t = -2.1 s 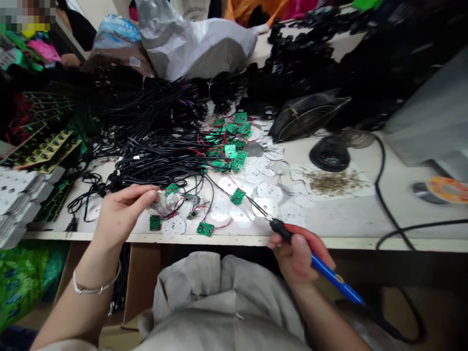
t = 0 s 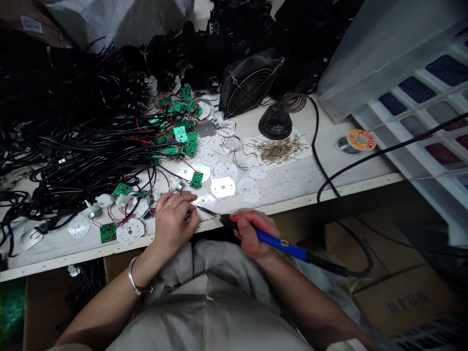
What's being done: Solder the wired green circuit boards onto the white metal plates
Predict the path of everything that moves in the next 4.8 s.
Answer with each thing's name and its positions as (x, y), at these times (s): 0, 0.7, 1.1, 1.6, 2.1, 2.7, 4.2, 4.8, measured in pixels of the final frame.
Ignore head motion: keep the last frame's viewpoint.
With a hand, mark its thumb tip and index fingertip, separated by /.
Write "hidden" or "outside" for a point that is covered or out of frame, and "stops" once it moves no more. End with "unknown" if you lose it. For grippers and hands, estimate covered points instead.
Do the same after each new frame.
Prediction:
blue soldering iron: (254, 234) (255, 233) (254, 233) (259, 231) (255, 231) (259, 231) (260, 232) (265, 228)
right hand: (239, 218)/(230, 222) (238, 217)/(231, 220) (238, 217)/(230, 221) (244, 216)/(234, 218) (239, 216)/(231, 223) (245, 215)/(235, 218) (243, 214)/(233, 222) (250, 213)/(238, 214)

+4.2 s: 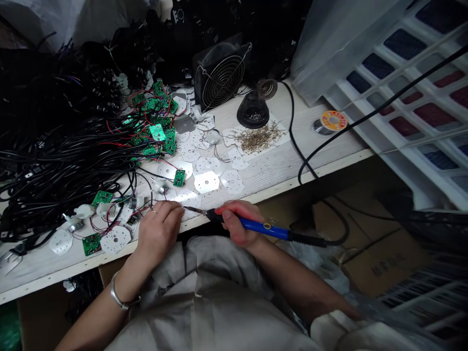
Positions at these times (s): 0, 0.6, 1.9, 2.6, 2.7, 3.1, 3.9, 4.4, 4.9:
blue soldering iron: (241, 223) (247, 219) (253, 192) (301, 183) (293, 179) (286, 177) (229, 212) (202, 203) (196, 202)
wired green circuit board: (179, 177) (179, 177) (179, 177) (179, 177) (179, 177) hidden hidden (161, 205) hidden
white metal plate: (189, 204) (189, 204) (153, 221) (140, 226) (140, 226) hidden hidden hidden hidden
white metal plate: (207, 181) (207, 181) (207, 181) (207, 181) (207, 181) (207, 181) (207, 181) (189, 208) (186, 203)
left hand: (181, 212)/(185, 212) (180, 213)/(184, 210) (144, 228)/(146, 225) (187, 200)/(192, 195) (189, 208)/(191, 203) (183, 161)/(177, 156) (176, 205)/(179, 204) (173, 215)/(176, 217) (175, 204)/(177, 207)
right hand: (224, 208)/(216, 217) (231, 206)/(221, 208) (239, 185)/(244, 175) (299, 166)/(286, 167) (289, 164)/(279, 162) (279, 161)/(271, 159) (216, 207)/(212, 197) (200, 207)/(181, 199) (193, 203)/(179, 191)

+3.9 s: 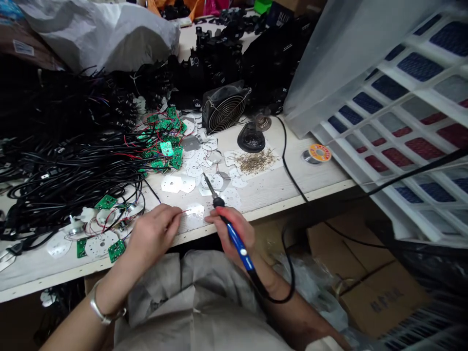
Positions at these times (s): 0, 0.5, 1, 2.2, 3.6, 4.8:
blue soldering iron: (228, 226) (203, 216) (198, 214) (242, 232) (214, 231) (214, 230)
left hand: (180, 215)/(182, 214) (175, 224)/(178, 226) (178, 214)/(180, 217) (186, 218)/(191, 220) (183, 216)/(187, 220) (181, 213)/(180, 217)
right hand: (217, 220)/(213, 211) (201, 219)/(185, 210) (195, 215)/(184, 202) (232, 221)/(221, 224) (203, 226)/(196, 213) (203, 225)/(198, 216)

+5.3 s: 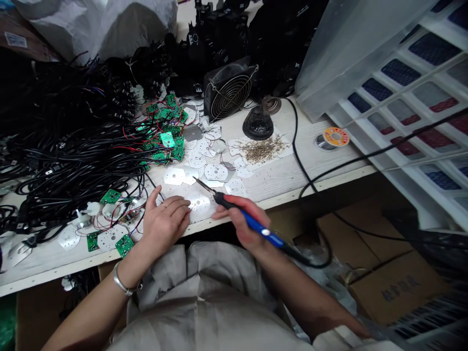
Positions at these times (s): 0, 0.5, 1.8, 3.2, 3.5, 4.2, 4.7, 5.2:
blue soldering iron: (243, 215) (245, 216) (242, 219) (208, 225) (218, 216) (212, 218) (212, 225) (214, 227)
left hand: (188, 209)/(191, 211) (188, 210)/(191, 212) (188, 210)/(192, 212) (151, 223)/(155, 214) (12, 192)/(20, 190) (42, 183)/(42, 183) (15, 240)/(17, 234) (95, 257)/(96, 249)
right hand: (229, 207)/(222, 199) (229, 204)/(222, 213) (225, 207)/(219, 214) (197, 223)/(192, 208) (204, 216)/(207, 205) (202, 214)/(203, 204) (202, 217)/(198, 207) (203, 217)/(200, 209)

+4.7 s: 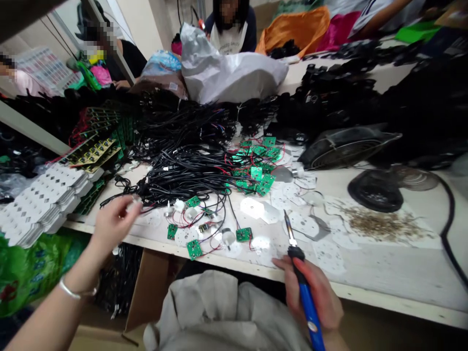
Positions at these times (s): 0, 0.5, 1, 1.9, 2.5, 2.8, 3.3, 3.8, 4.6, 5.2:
blue soldering iron: (303, 285) (302, 288) (299, 288) (300, 289) (298, 286) (303, 284) (300, 283) (343, 309) outside (461, 304)
wired green circuit board: (244, 234) (244, 234) (244, 234) (244, 234) (244, 234) (244, 234) (257, 222) (253, 222) stops
short thin red wire: hidden hidden hidden (181, 248) (171, 203) hidden hidden hidden hidden hidden
left hand: (138, 204)/(136, 200) (170, 244)/(173, 238) (172, 244)/(174, 244) (177, 247)/(180, 247) (174, 213)/(169, 214) (256, 241)/(260, 242) (268, 246)/(269, 249) (261, 244)/(264, 248) stops
right hand: (283, 266)/(291, 255) (282, 265)/(290, 258) (282, 266)/(289, 258) (283, 266)/(288, 258) (283, 263)/(287, 254) (287, 261)/(293, 250) (287, 263)/(291, 250) (319, 283)/(320, 271) outside (434, 266)/(429, 270)

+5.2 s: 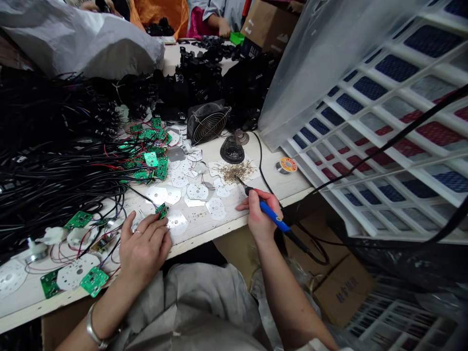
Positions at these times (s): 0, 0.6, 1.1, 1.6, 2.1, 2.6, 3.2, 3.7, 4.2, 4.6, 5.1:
blue soldering iron: (263, 205) (256, 225) (221, 247) (218, 246) (222, 240) (218, 237) (218, 235) (226, 233) (228, 230) (227, 226) (213, 235)
wired green circuit board: (162, 210) (162, 209) (162, 210) (163, 209) (163, 210) (163, 210) (162, 210) (162, 209) (162, 209) (162, 210) (152, 228)
white metal plate: (176, 222) (176, 222) (176, 222) (176, 222) (176, 222) (176, 222) (176, 222) (176, 222) (176, 222) (176, 222) (161, 238)
left hand: (167, 230)/(170, 231) (165, 230)/(170, 231) (165, 230)/(169, 231) (165, 229)/(169, 232) (166, 229)/(169, 232) (167, 230)/(170, 232) (168, 231)/(170, 234) (166, 232)/(171, 233) (166, 231)/(170, 234) (165, 233)/(168, 235) (137, 248)/(142, 250)
right hand: (251, 190)/(253, 192) (245, 209)/(241, 212) (205, 234)/(203, 240) (202, 235)/(200, 239) (207, 228)/(202, 234) (203, 225)/(202, 235) (203, 223)/(202, 234) (215, 218)/(210, 225) (217, 220)/(216, 215) (216, 218)/(217, 213) (203, 225)/(208, 217)

